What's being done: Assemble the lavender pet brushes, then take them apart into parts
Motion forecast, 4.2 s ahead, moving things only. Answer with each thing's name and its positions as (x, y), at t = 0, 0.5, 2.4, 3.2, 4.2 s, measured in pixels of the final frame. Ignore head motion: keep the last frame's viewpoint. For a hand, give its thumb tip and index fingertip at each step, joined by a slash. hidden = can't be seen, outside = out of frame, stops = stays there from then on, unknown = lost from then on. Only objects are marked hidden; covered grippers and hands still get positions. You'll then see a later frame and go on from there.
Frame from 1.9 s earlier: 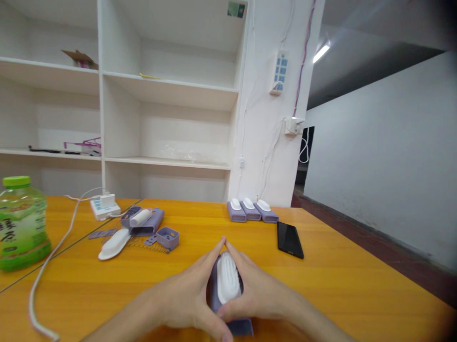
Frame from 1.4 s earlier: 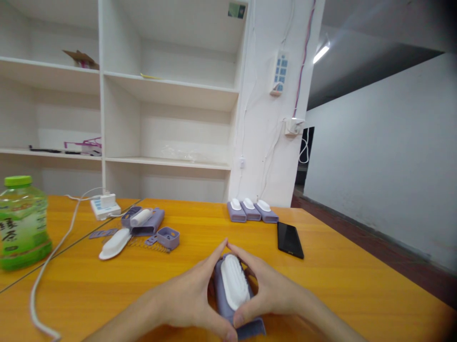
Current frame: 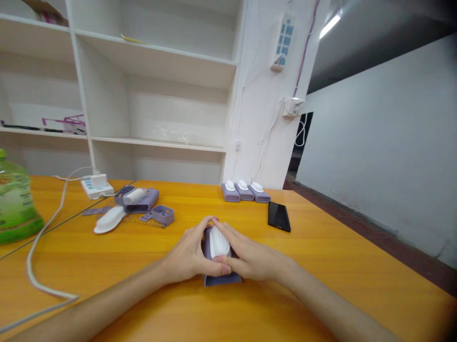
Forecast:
right hand: (219, 265)/(216, 222) (218, 261)/(216, 221) (216, 273)/(221, 217) (213, 268)/(222, 214) (214, 258)/(222, 213)

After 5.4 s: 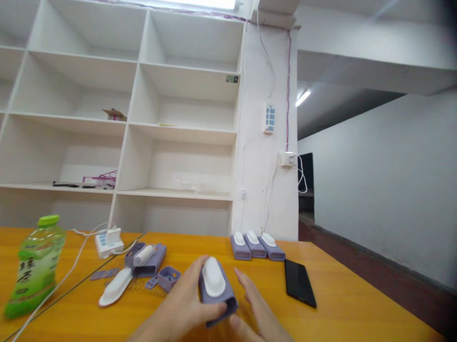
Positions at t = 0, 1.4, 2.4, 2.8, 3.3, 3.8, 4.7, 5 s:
lavender brush with white head: (216, 290) (187, 249) stops
lavender perforated brush body: (241, 250) (237, 245) (234, 305) (243, 297) (246, 301) (244, 301) (243, 296) (242, 297)
white bristle brush head: (239, 238) (237, 236) (235, 289) (244, 282) (247, 286) (243, 287) (237, 285) (238, 285)
translucent pink cap: hidden hidden (214, 303) (211, 300) (193, 274) stops
small white roller: hidden hidden hidden (223, 294) (224, 300) (224, 306) (226, 310) (219, 311)
left hand: (219, 308)/(212, 260) (226, 329)/(233, 314) (223, 328)/(224, 286) (214, 320)/(224, 282) (210, 302)/(219, 274) (223, 325)/(232, 296) (232, 331)/(228, 309) (218, 331)/(231, 302)
right hand: (232, 320)/(235, 273) (234, 251)/(236, 246) (238, 329)/(238, 271) (247, 321)/(247, 277) (251, 330)/(248, 273) (244, 322)/(244, 268) (233, 321)/(234, 273) (234, 312)/(236, 272)

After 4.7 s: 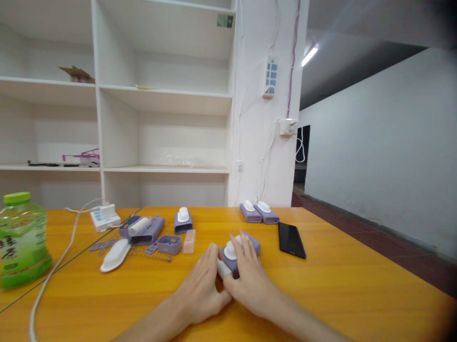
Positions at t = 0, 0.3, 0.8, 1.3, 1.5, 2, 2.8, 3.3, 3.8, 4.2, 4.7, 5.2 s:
lavender perforated brush body: (241, 256) (239, 258) (238, 257) (237, 256) (236, 256) (237, 261) (234, 267) (234, 267) (232, 273) (235, 280) (226, 285) (225, 285)
white bristle brush head: (234, 248) (235, 247) (236, 245) (236, 244) (236, 245) (236, 248) (231, 254) (236, 259) (231, 263) (235, 267) (226, 271) (225, 272)
small white roller: (224, 270) (217, 271) (205, 271) (171, 231) (170, 236) stops
left hand: (230, 285)/(226, 269) (216, 287)/(229, 263) (205, 288)/(218, 262) (180, 228)/(172, 225) (178, 231)/(168, 231) (212, 254)/(210, 235) (223, 288)/(219, 249) (227, 292)/(230, 261) (237, 297)/(224, 261) (235, 307)/(223, 243) (230, 323)/(224, 239) (233, 312)/(227, 239)
right hand: (231, 276)/(232, 238) (232, 270)/(233, 237) (244, 276)/(243, 231) (242, 273)/(243, 231) (242, 273)/(243, 231) (242, 284)/(242, 249) (241, 284)/(236, 250) (229, 273)/(240, 231) (225, 283)/(238, 233) (239, 301)/(239, 234) (222, 297)/(228, 240) (222, 296)/(222, 243)

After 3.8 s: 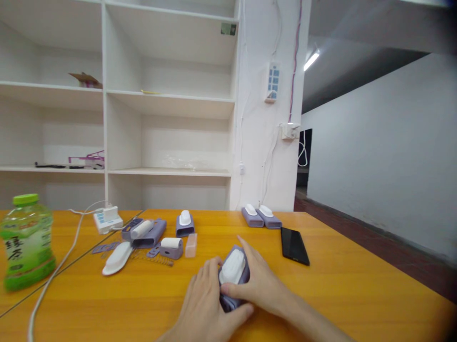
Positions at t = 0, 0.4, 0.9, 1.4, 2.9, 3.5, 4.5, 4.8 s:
lavender perforated brush body: (235, 279) (238, 287) (229, 292) (227, 292) (231, 277) stops
white bristle brush head: (233, 269) (238, 273) (229, 277) (228, 278) (230, 265) (228, 263) (231, 263) (234, 261)
left hand: (240, 305)/(227, 267) (238, 315)/(226, 248) (233, 332)/(227, 244) (236, 321)/(229, 244) (224, 301)/(222, 249) (226, 301)/(225, 252) (215, 278)/(215, 264) (214, 278)/(211, 267)
right hand: (227, 289)/(240, 238) (242, 309)/(242, 239) (225, 304)/(230, 245) (225, 303)/(224, 248) (251, 259)/(255, 276) (248, 256)/(252, 271) (252, 252)/(244, 269) (252, 250)/(242, 260)

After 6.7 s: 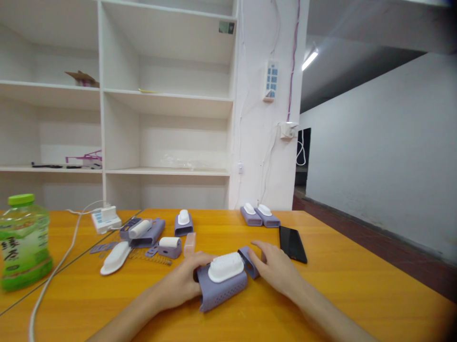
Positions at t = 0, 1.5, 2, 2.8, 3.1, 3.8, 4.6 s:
lavender perforated brush body: (222, 284) (206, 272) (219, 293) (219, 302) (217, 305) (223, 269) (226, 283)
white bristle brush head: (226, 267) (212, 256) (225, 271) (230, 285) (231, 290) (237, 275) (242, 283)
lavender end cap: (248, 262) hidden (271, 253) stops
left hand: (213, 287)/(225, 266) (186, 256)/(202, 252) (199, 284)/(217, 276) (202, 280)/(213, 281) (206, 277)/(219, 283) (230, 303)/(225, 241) (241, 332)/(236, 265)
right hand: (248, 253)/(247, 248) (259, 254)/(254, 254) (225, 283)/(228, 248) (238, 320)/(242, 278) (238, 319)/(238, 283) (230, 298)/(227, 261) (230, 314)/(228, 267)

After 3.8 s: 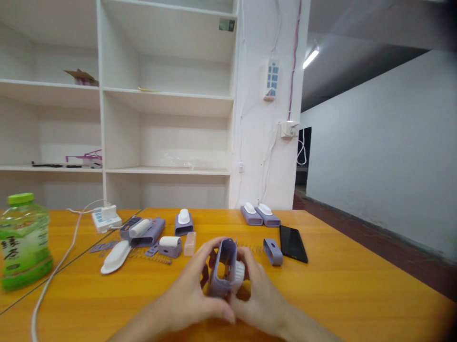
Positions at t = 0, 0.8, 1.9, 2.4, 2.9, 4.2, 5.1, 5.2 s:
lavender perforated brush body: (224, 269) (227, 283) (208, 250) (166, 211) (156, 209) (158, 226) (162, 229) (162, 229)
white bristle brush head: (238, 275) (243, 283) (241, 266) (212, 266) (175, 230) (183, 237) stops
metal spring with lavender plate: (250, 250) (250, 250) (250, 250) (250, 250) (250, 250) (243, 261) (236, 279) (236, 279)
left hand: (232, 303)/(226, 240) (242, 333)/(237, 265) (220, 267)/(213, 235) (180, 217)/(166, 205) (169, 214)/(153, 200) (180, 223)/(168, 212) (237, 309)/(235, 266) (236, 306)/(234, 266)
right hand: (231, 298)/(228, 261) (231, 313)/(229, 267) (239, 276)/(234, 264) (217, 271)/(206, 256) (175, 231)/(171, 222) (234, 272)/(232, 258) (232, 300)/(231, 283) (233, 299)/(231, 284)

